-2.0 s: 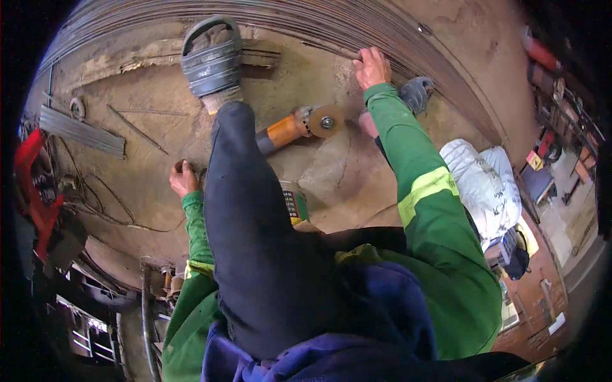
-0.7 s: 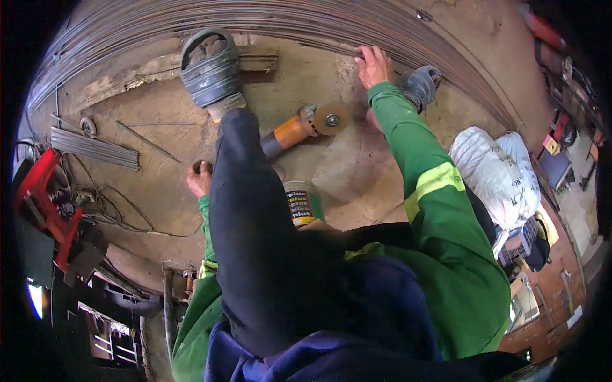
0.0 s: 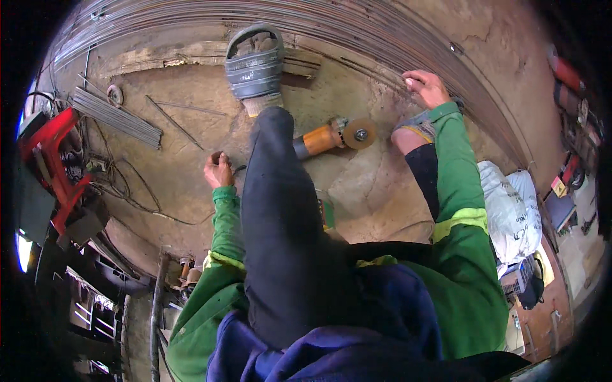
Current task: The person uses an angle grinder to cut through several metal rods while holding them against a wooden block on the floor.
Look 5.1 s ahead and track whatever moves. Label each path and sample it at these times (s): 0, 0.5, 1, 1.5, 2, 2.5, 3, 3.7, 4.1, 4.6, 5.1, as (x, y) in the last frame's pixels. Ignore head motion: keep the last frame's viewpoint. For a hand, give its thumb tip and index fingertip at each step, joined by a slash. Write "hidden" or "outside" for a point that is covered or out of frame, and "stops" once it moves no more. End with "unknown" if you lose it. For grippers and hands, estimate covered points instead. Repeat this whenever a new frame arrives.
short steel rod: (175, 122) (175, 122) (175, 122) (173, 114) (157, 93) (186, 83) (205, 75) (233, 35) (236, 34) (231, 35) (222, 37)
rusty steel rod: (368, 69) (377, 69) (320, 54) (312, 44) (206, 96) (195, 98) (211, 92) (227, 51) (233, 51) (230, 51) (227, 49)
left hand: (223, 153)/(221, 152) (222, 144)/(221, 142) (200, 98)/(199, 98) (192, 133)/(191, 138) (182, 108)/(185, 102) (192, 95)/(191, 87) (205, 88)/(204, 78) (271, 89)/(273, 81) (275, 88)/(275, 86) (277, 91)/(272, 95) (247, 80)/(250, 66)
right hand: (407, 80)/(403, 76) (413, 91)/(412, 90) (354, 68)/(356, 65) (363, 50)/(357, 53) (261, 109)/(261, 110) (264, 124)/(266, 118) (279, 124)/(281, 119) (225, 38)/(229, 34) (233, 42)/(241, 38) (236, 39)/(233, 42) (240, 51)/(242, 52)

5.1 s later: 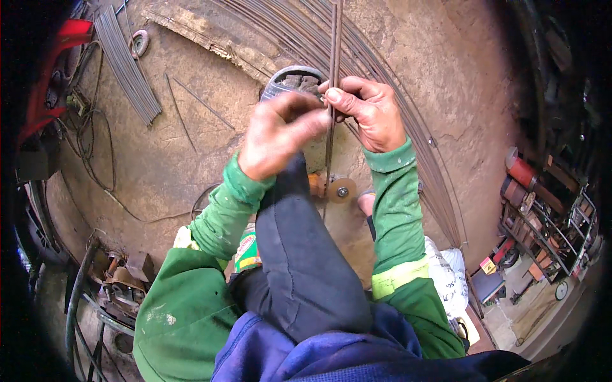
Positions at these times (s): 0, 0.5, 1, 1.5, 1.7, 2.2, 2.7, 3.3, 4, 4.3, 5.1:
short steel rod: (332, 76) (287, 80) (277, 97) (233, 67) (220, 77) (166, 65) (220, 59) (191, 111) (202, 109) stops
rusty steel rod: (336, 91) (312, 93) (315, 109) (330, 86) (331, 88) (316, 85) (302, 92) (320, 85) (336, 89) (348, 101) (338, 106)
left hand: (324, 119)/(322, 106) (297, 37)/(293, 31) (299, 63)/(296, 48) (318, 81)/(311, 53) (321, 83)/(315, 49) (282, 55)/(282, 24) (187, 41)/(185, 37) (176, 86)/(163, 90) (255, 70)/(254, 60) (264, 77)/(270, 64) (210, 63)/(208, 58)
right hand: (331, 94)/(324, 93) (317, 140)/(316, 129) (324, 151)/(321, 130) (327, 115)/(322, 93) (326, 108)/(319, 87) (322, 111)/(315, 88) (342, 117)/(337, 113) (340, 106)/(343, 97) (354, 107)/(357, 104) (369, 117)/(372, 115) (357, 129)/(360, 126)

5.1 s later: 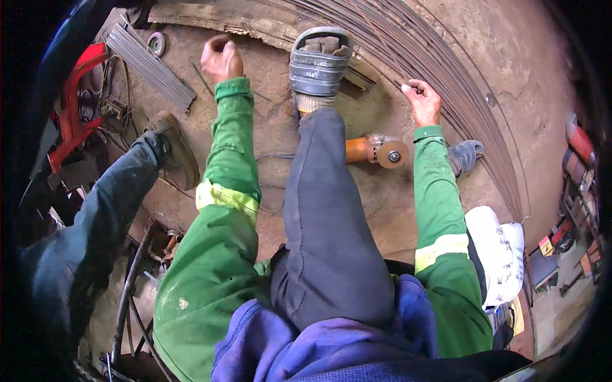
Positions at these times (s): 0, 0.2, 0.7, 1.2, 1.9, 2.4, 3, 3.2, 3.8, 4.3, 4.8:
short steel rod: (222, 89) (222, 89) (222, 89) (222, 89) (222, 89) (222, 89) (222, 89) (222, 89) (222, 89) (222, 89) (235, 86)
rusty steel rod: (381, 63) (380, 58) (401, 42) (416, 45) (399, 41) (398, 42) (398, 46) (398, 44) (397, 45) stops
short steel rod: (205, 82) (205, 82) (205, 82) (205, 82) (213, 86) (230, 86) (233, 87) (233, 87) (236, 86) stops
short steel rod: hidden hidden hidden (187, 78) (213, 88) (225, 86) (232, 90) (226, 95) (232, 89) (237, 89) (237, 87)
left hand: (230, 43)/(228, 38) (256, 65)/(254, 59) (290, 37)/(301, 27) (201, 109)/(198, 108) (244, 87)/(228, 100) (240, 90)/(243, 96) (250, 98)/(248, 103) (246, 100)/(240, 106) (252, 86)/(242, 93) (244, 81)/(206, 76) (281, 97)/(248, 77)
right hand: (404, 86)/(408, 83) (401, 82)/(404, 80) (413, 85)/(416, 82) (424, 95)/(426, 92) (411, 92)/(415, 89) (411, 92)/(413, 88) (412, 94)/(413, 91) (413, 94)/(414, 91) (411, 96)/(413, 93) stops

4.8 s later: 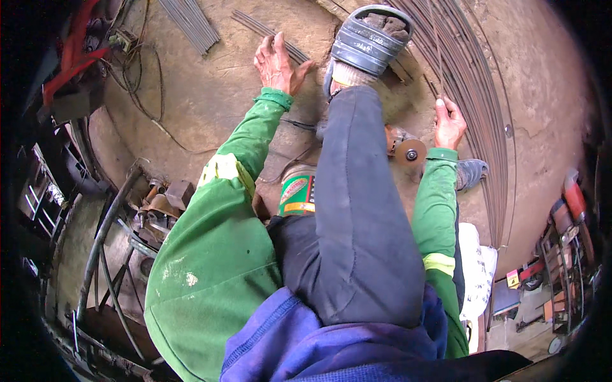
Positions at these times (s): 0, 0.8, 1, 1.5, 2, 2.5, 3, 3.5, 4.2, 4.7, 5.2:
short steel rod: (268, 40) (264, 39) (264, 39) (264, 39) (264, 39) (264, 39) (267, 37) (268, 37) (266, 38) (265, 37) (254, 38)
left hand: (311, 64)/(283, 33) (305, 68)/(275, 46) (305, 65)/(272, 45) (307, 63)/(272, 45) (307, 62)/(272, 44) (229, 26)/(222, 16) (226, 17)/(225, 7) (253, 33)/(244, 44) (282, 33)/(275, 44) (284, 31)/(271, 42) (272, 39)/(269, 42)

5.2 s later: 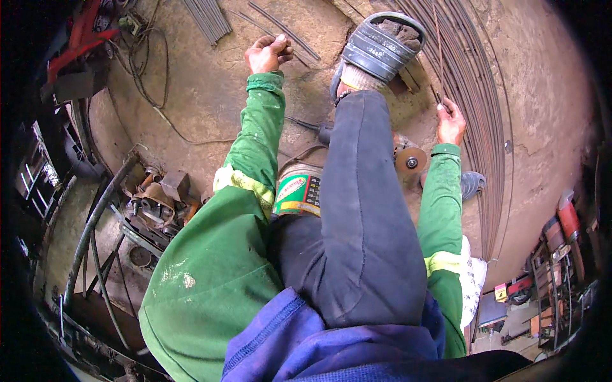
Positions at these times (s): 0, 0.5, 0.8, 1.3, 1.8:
short steel rod: (266, 33) (258, 64) (248, 56) stops
left hand: (283, 36)/(280, 39) (268, 58)/(258, 65) (276, 47)/(264, 57) (285, 37)/(279, 45) (285, 38)/(276, 42)

